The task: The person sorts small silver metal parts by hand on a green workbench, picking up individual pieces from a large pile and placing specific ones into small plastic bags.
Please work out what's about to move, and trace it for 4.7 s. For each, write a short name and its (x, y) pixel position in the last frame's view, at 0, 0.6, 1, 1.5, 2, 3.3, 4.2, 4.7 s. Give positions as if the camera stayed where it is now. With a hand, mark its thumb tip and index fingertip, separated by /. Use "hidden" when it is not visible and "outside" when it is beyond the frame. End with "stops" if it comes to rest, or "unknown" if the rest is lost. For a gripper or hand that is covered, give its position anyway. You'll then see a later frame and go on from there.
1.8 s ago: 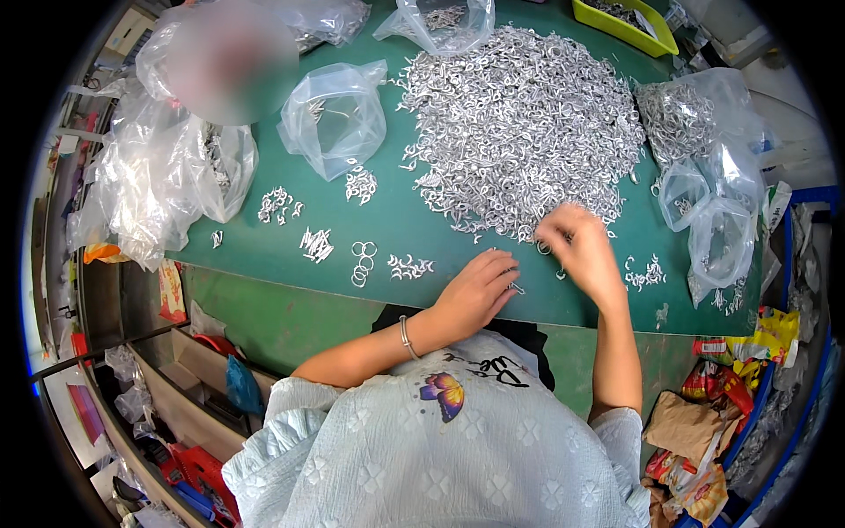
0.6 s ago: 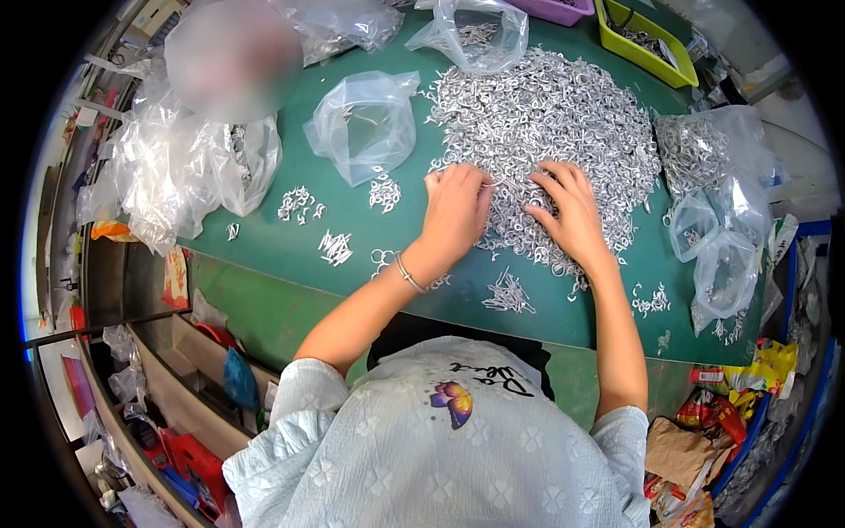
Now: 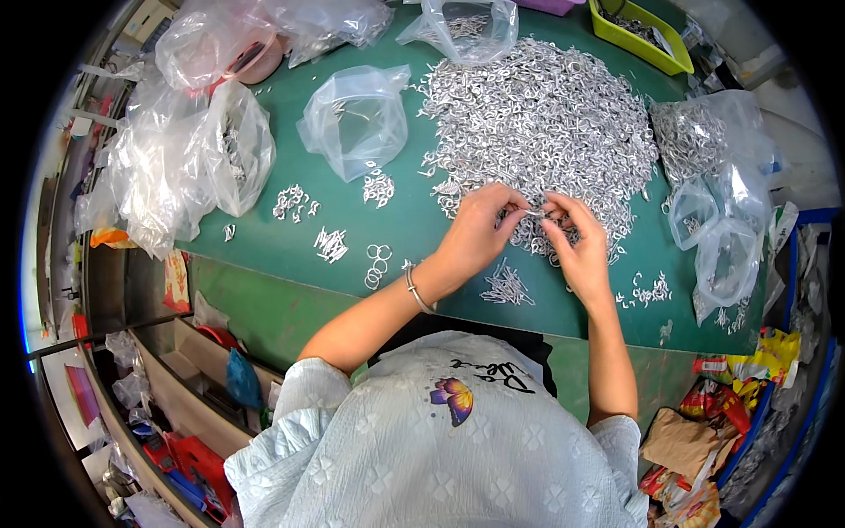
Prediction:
small silver metal hook: (533, 213) (635, 255) (725, 334) (718, 322) (722, 314) hidden hidden hidden
left hand: (520, 215)/(522, 204) (517, 235)/(524, 221) (508, 226)/(514, 216) (500, 223)/(505, 213) (501, 227)/(504, 218) (290, 240)/(286, 239) (480, 230)/(493, 202) (510, 211)/(530, 182)
right hand: (545, 223)/(546, 201) (644, 266)/(646, 260) (724, 336)/(726, 336) (719, 322)/(720, 323) (722, 315)/(725, 315) (532, 279)/(527, 272) (531, 224)/(537, 188) (580, 202)/(587, 191)

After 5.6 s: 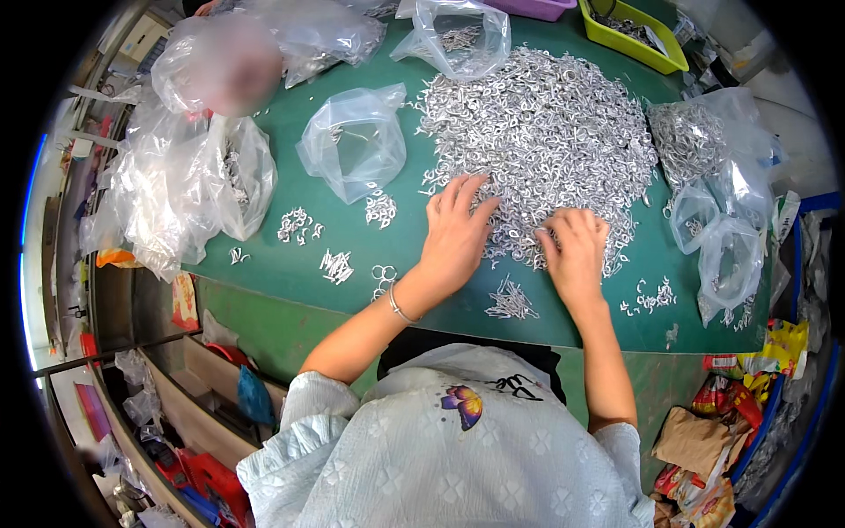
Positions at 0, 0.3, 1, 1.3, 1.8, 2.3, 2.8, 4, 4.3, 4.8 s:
left hand: (489, 228)/(499, 201) (521, 267)/(523, 263) (451, 221)/(463, 221) (477, 245)/(487, 244) (502, 272)/(511, 267) (491, 266)/(501, 248) (507, 239)/(530, 209) (514, 209)/(526, 191) (502, 229)/(513, 210) (536, 261)/(551, 249)
right hand: (539, 236)/(546, 227) (527, 259)/(529, 252) (536, 264)/(532, 258) (522, 269)/(519, 255) (523, 273)/(525, 262) (759, 127)/(761, 121) (534, 269)/(534, 242) (539, 263)/(561, 223) (540, 281)/(542, 259) (564, 225)/(569, 225)

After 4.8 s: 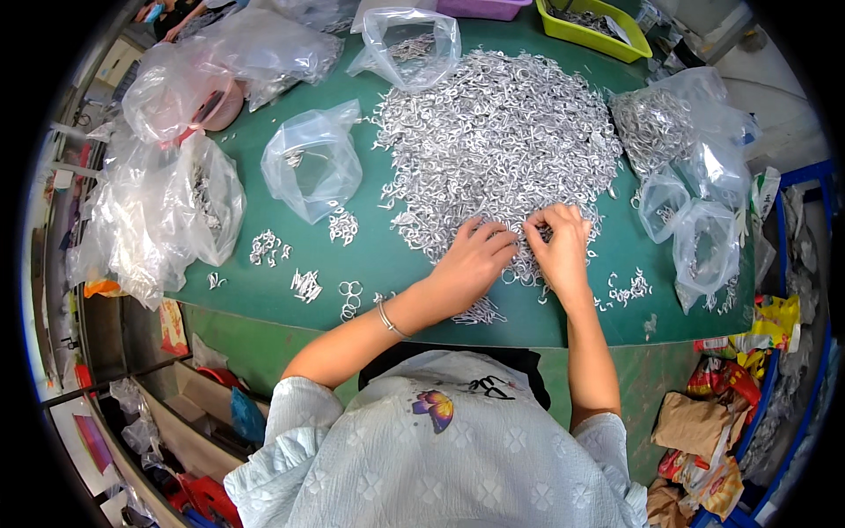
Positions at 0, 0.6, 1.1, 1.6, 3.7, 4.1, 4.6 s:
silver ring-shaped part: (508, 276) (512, 271) (517, 266) hidden (564, 296) (624, 293) (701, 306)
left hand: (501, 265)/(515, 251) (501, 258)/(506, 230) (501, 271)/(507, 261) (491, 272)/(499, 268) (549, 296)/(558, 293) (524, 278)/(537, 271) (498, 274)/(510, 268)
right hand: (527, 225)/(533, 225) (529, 228)/(532, 226) (524, 272)/(525, 265) (538, 268)/(543, 259) (566, 305)/(571, 300) (635, 297)/(629, 291) (707, 302)/(702, 302)

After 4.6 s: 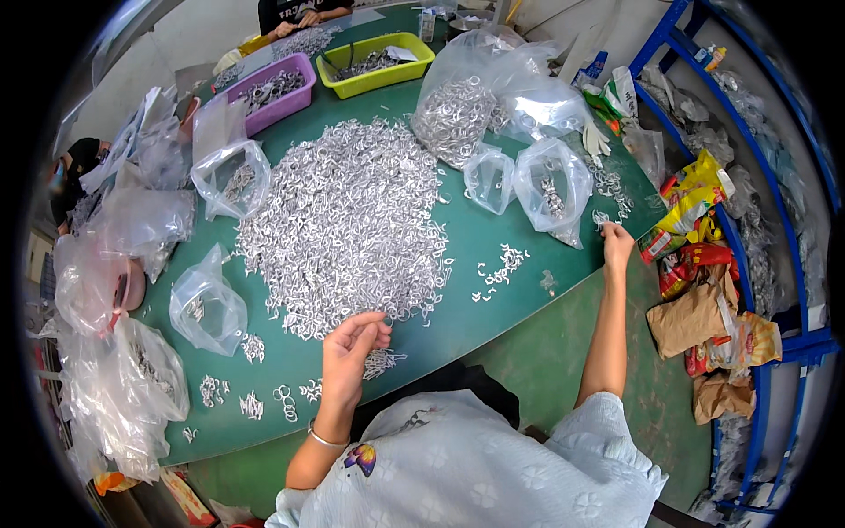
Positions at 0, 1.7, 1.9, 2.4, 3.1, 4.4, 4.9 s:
left hand: (372, 326)/(381, 316) (333, 296)/(328, 282) (378, 328)/(377, 308) (397, 336)/(394, 326) (362, 327)/(360, 319) (408, 323)/(406, 315) (407, 338)/(404, 322)
right hand: (604, 222)/(601, 224) (410, 282)/(407, 270) (417, 310)/(413, 294) (425, 309)/(425, 303) (422, 315)/(421, 306) (416, 303)/(412, 301) (422, 291)/(411, 295)

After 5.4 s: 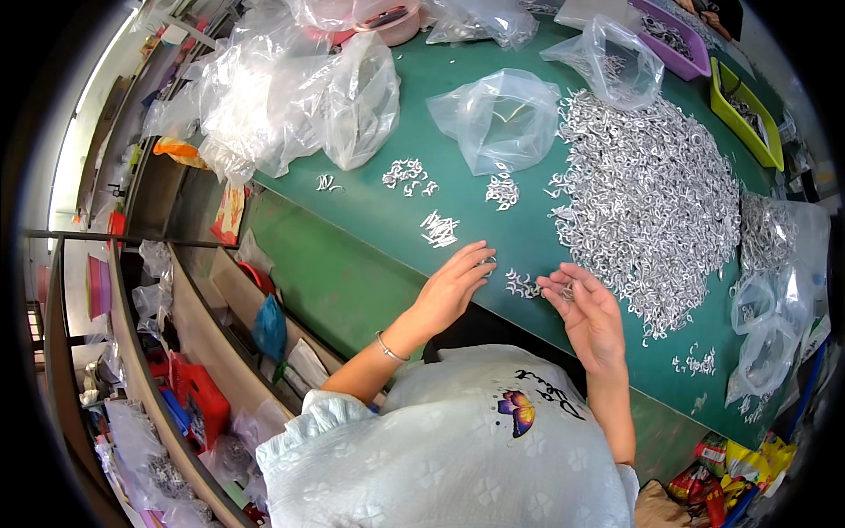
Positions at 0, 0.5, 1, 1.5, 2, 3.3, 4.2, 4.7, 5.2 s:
bunch of silver metal rings: (487, 264) (472, 266) (477, 302) (480, 335) hidden (547, 282) hidden hidden (521, 282)
left hand: (483, 282)/(493, 264) (472, 300)/(498, 320) (476, 283)/(500, 299) (494, 307)/(512, 320) (573, 284)/(598, 289) (565, 254)/(571, 239) (547, 249)/(557, 239) (546, 253)/(555, 239) (535, 252)/(545, 242)
right hand: (578, 282)/(561, 268) (484, 262)/(476, 246) (470, 332)/(452, 316) (524, 316)/(524, 297) (549, 294)/(550, 271) (615, 244)/(623, 217) (609, 228)/(611, 216) (588, 229)/(585, 210) (623, 206)/(625, 190)

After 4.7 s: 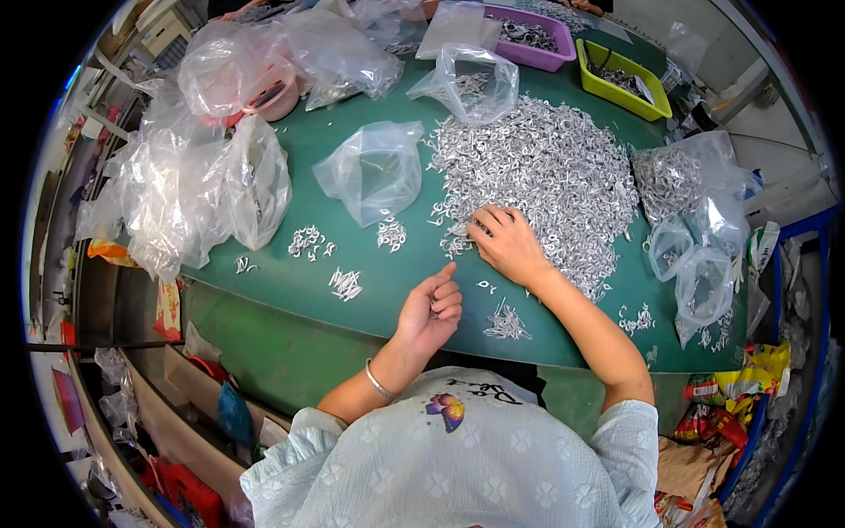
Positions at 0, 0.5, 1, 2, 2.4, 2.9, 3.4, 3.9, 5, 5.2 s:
small clear zip bag: hidden hidden hidden hidden hidden hidden hidden hidden (371, 85) (405, 101)
left hand: (445, 276)/(451, 261) (435, 279)/(443, 266) (438, 282)/(447, 269) (332, 91)/(327, 82) (345, 77)/(343, 69) (330, 61)/(327, 52) (306, 60)/(316, 67) (315, 38)/(315, 44) (326, 64)/(333, 85) (295, 66)/(280, 75)
right hand: (483, 241)/(474, 225) (510, 210)/(508, 195) (534, 196)/(542, 181) (530, 168)/(529, 193) (556, 197)/(555, 216) (525, 144)/(514, 160) (517, 148)/(507, 162) (583, 224)/(579, 229) (442, 82)/(422, 95) (441, 100)/(449, 111)

